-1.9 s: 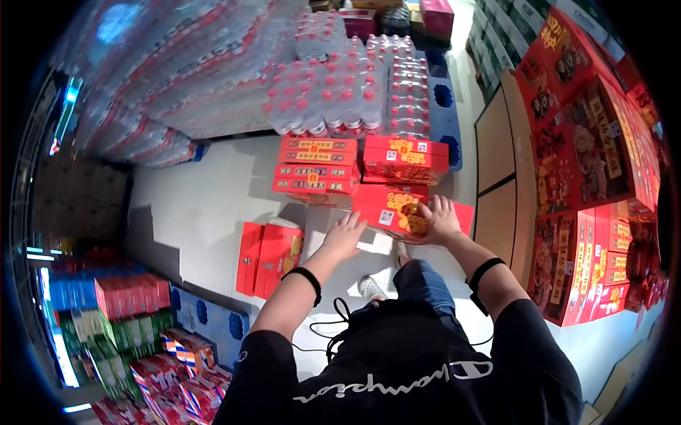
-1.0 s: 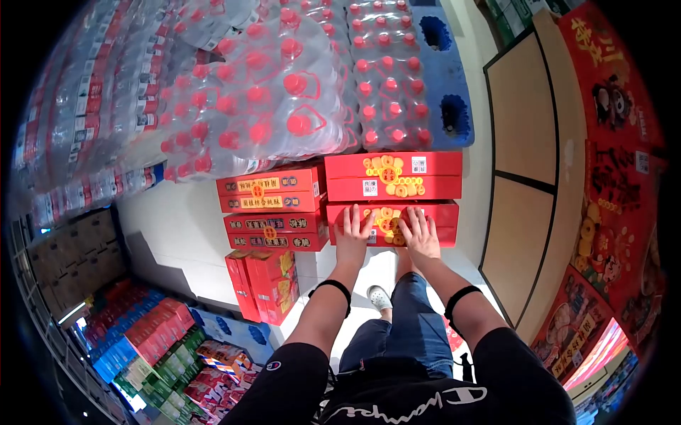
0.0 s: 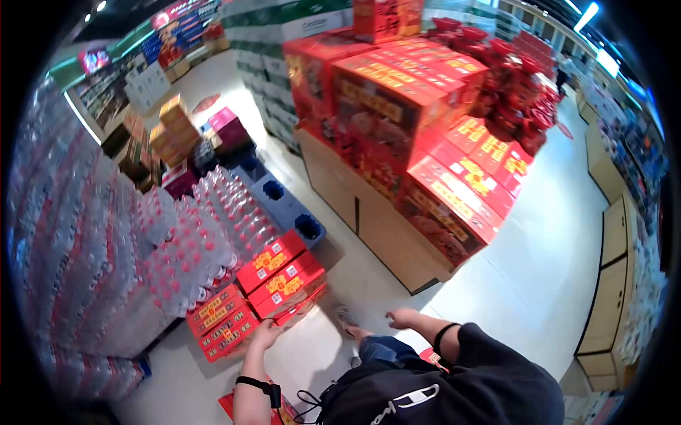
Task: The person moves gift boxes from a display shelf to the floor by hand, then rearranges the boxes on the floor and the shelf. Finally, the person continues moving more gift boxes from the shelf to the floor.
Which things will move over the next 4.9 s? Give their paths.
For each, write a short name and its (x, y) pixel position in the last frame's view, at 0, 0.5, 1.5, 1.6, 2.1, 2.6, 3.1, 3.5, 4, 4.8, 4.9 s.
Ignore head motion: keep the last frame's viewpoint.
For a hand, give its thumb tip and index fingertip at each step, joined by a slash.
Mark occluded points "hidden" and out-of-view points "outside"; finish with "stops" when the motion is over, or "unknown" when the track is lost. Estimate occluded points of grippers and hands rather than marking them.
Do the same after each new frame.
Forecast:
orange gift box with yellow labels: (388, 112) (388, 112) (388, 112) (362, 96) (374, 118) (429, 174) (426, 170) (425, 176) (442, 314) outside outside
red gift box with black labels: (417, 76) (417, 76) (417, 76) (417, 76) (420, 82) (404, 80) (416, 74) (442, 86) (444, 96) (415, 201) (404, 239)
left hand: (284, 327)/(275, 321) (423, 295)/(411, 280) (449, 101)/(435, 94) (441, 99)/(429, 94) (464, 120)/(449, 102) (526, 202)/(514, 179) (527, 204)/(477, 176) (502, 191)/(466, 148) (524, 330)/(513, 329) outside outside
right hand: (389, 326)/(386, 317) (498, 372)/(499, 372) (526, 204)/(522, 197) (524, 203)/(520, 196) (470, 95)/(468, 81) (432, 83)/(430, 62) (454, 92)/(454, 71) (489, 116)/(483, 84) (495, 125)/(491, 87) (453, 185)/(406, 136) (448, 231)/(391, 182)

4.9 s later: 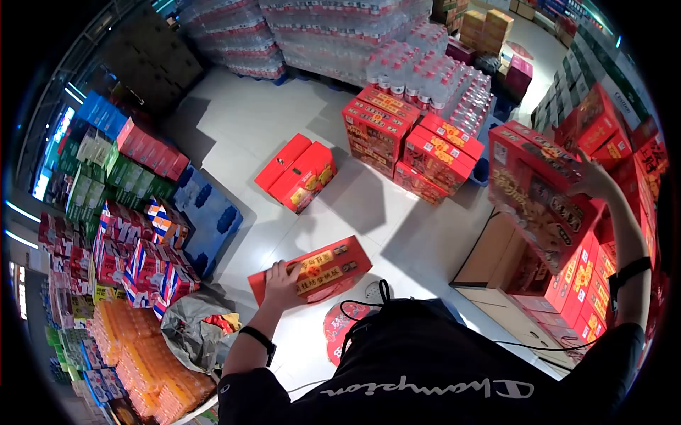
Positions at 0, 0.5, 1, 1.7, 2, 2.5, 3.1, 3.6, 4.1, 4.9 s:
orange gift box with yellow labels: (312, 273) (349, 189) (381, 154) (368, 162) (363, 152) (361, 160) (366, 161) (373, 156) stops
red gift box with black labels: (541, 193) (453, 181) (434, 189) (414, 180) (408, 176) (410, 191) (417, 190) stops
left hand: (305, 300)/(299, 262) (325, 212)/(341, 180) (361, 164)/(377, 152) (370, 183)/(363, 176) (376, 175)/(367, 172) (346, 146)/(340, 144) (350, 153)/(351, 148) (360, 164)/(364, 163) (433, 190)/(439, 188) (597, 267)/(604, 255)
right hand: (570, 195)/(575, 146) (467, 212)/(470, 175) (434, 215)/(445, 194) (420, 202)/(425, 184) (421, 193)/(421, 178) (419, 203)/(428, 213) (404, 192)/(403, 195) (406, 255)/(410, 257) (388, 329)/(392, 333) (570, 381)/(574, 379)

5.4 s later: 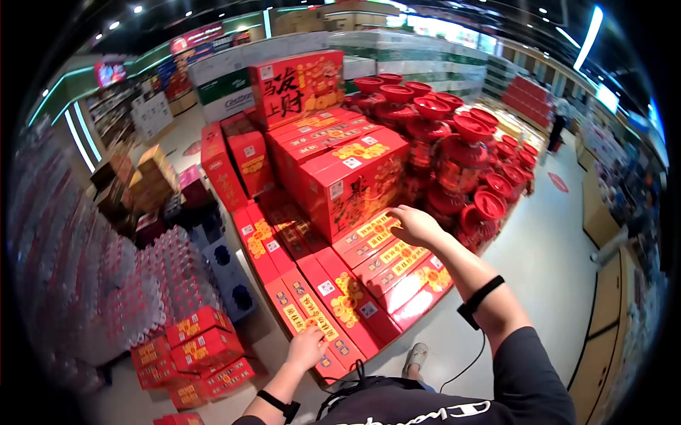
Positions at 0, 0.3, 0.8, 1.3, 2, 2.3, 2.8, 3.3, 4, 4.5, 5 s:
red gift box with cookie pictures: (354, 178) (356, 175) (379, 172) (402, 194) (408, 209) (407, 202) (408, 208) (415, 215) (397, 251) (256, 327) (164, 390)
red gift box with black labels: (330, 141) (330, 141) (330, 141) (330, 141) (336, 157) (342, 156) (347, 156) (348, 182) outside outside outside
left hand: (328, 343)/(323, 337) (328, 327)/(318, 315) (362, 213)/(334, 176) (385, 239)/(365, 190) (316, 161)/(300, 141) (327, 161)/(301, 141) (333, 176)/(324, 139) (316, 221)/(320, 166) outside outside outside
right hand: (394, 230)/(390, 215) (356, 193)/(357, 182) (376, 204)/(383, 204) (418, 222)/(423, 218) (406, 211)/(412, 206) (403, 210)/(414, 207) (401, 211)/(409, 206) (442, 230)/(422, 194) (429, 232)/(396, 208) (295, 299)/(225, 269) (182, 382)/(152, 354)

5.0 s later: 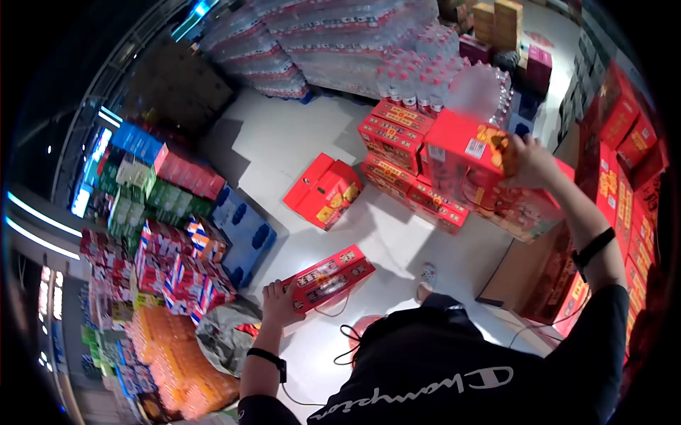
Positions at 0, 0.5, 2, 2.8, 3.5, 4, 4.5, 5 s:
red gift box with cookie pictures: (495, 170) (463, 190) (445, 181) (441, 189) stops
red gift box with black labels: (325, 282) (351, 156) (380, 151) stops
left hand: (302, 317)/(294, 279) (320, 170)/(333, 144) (374, 161)/(387, 146) (377, 159)/(388, 148) (420, 184)/(434, 181) (517, 316)/(534, 315) (574, 309)/(584, 296) (581, 316)/(590, 295)
right hand: (511, 185)/(514, 137) (456, 203)/(472, 176) (449, 192)/(452, 169) (467, 202)/(475, 204) (399, 300)/(405, 308) (408, 387)/(411, 391) (532, 406)/(536, 406) (590, 317)/(599, 313)

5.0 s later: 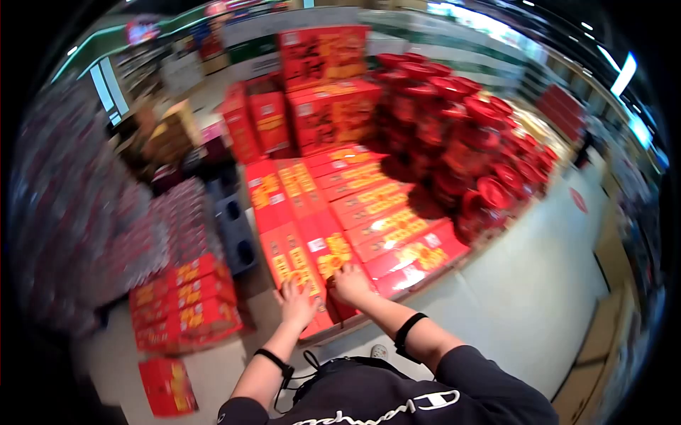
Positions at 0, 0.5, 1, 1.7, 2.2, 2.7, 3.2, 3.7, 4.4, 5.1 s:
orange gift box with yellow labels: (296, 276) (295, 277) (280, 282) (231, 316) (162, 407) (117, 369) (108, 295) (122, 279) (118, 275) (124, 280)
red gift box with cookie pictures: (334, 258) (334, 259) (333, 260) (330, 262) (337, 259) (226, 286) (170, 251) (173, 258) stops
left hand: (320, 301)/(309, 282) (325, 295)/(283, 277) (300, 286)/(257, 283) (236, 335)/(194, 317) (169, 418)/(136, 402) (117, 379)/(98, 358) (104, 310)/(100, 283) (115, 289)/(118, 265) (117, 283)/(116, 262) (42, 274)/(32, 252)
right hand: (333, 288)/(340, 274) (323, 272)/(335, 247) (317, 275)/(337, 237) (322, 271)/(334, 236) (330, 268)/(335, 230) (210, 294)/(193, 251) (161, 263)/(146, 243) (163, 265)/(149, 248) (152, 265)/(142, 244) (241, 416)/(257, 415)

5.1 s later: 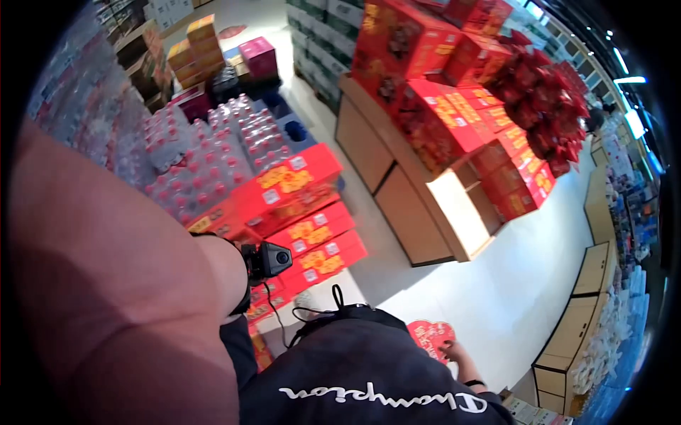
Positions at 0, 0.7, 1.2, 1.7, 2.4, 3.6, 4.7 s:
orange gift box with yellow labels: (519, 163) (519, 163) (519, 163) (519, 163) (520, 162) (532, 252) (437, 411)
red gift box with cookie pictures: (542, 186) (542, 186) (542, 186) (542, 186) (551, 187) (550, 193) (396, 222)
right hand: (437, 348)/(444, 341) (483, 330)/(484, 323) (535, 278)/(537, 271) (555, 207)/(553, 197) (553, 201)/(546, 180) (552, 203)/(548, 187) (404, 237)/(375, 211)

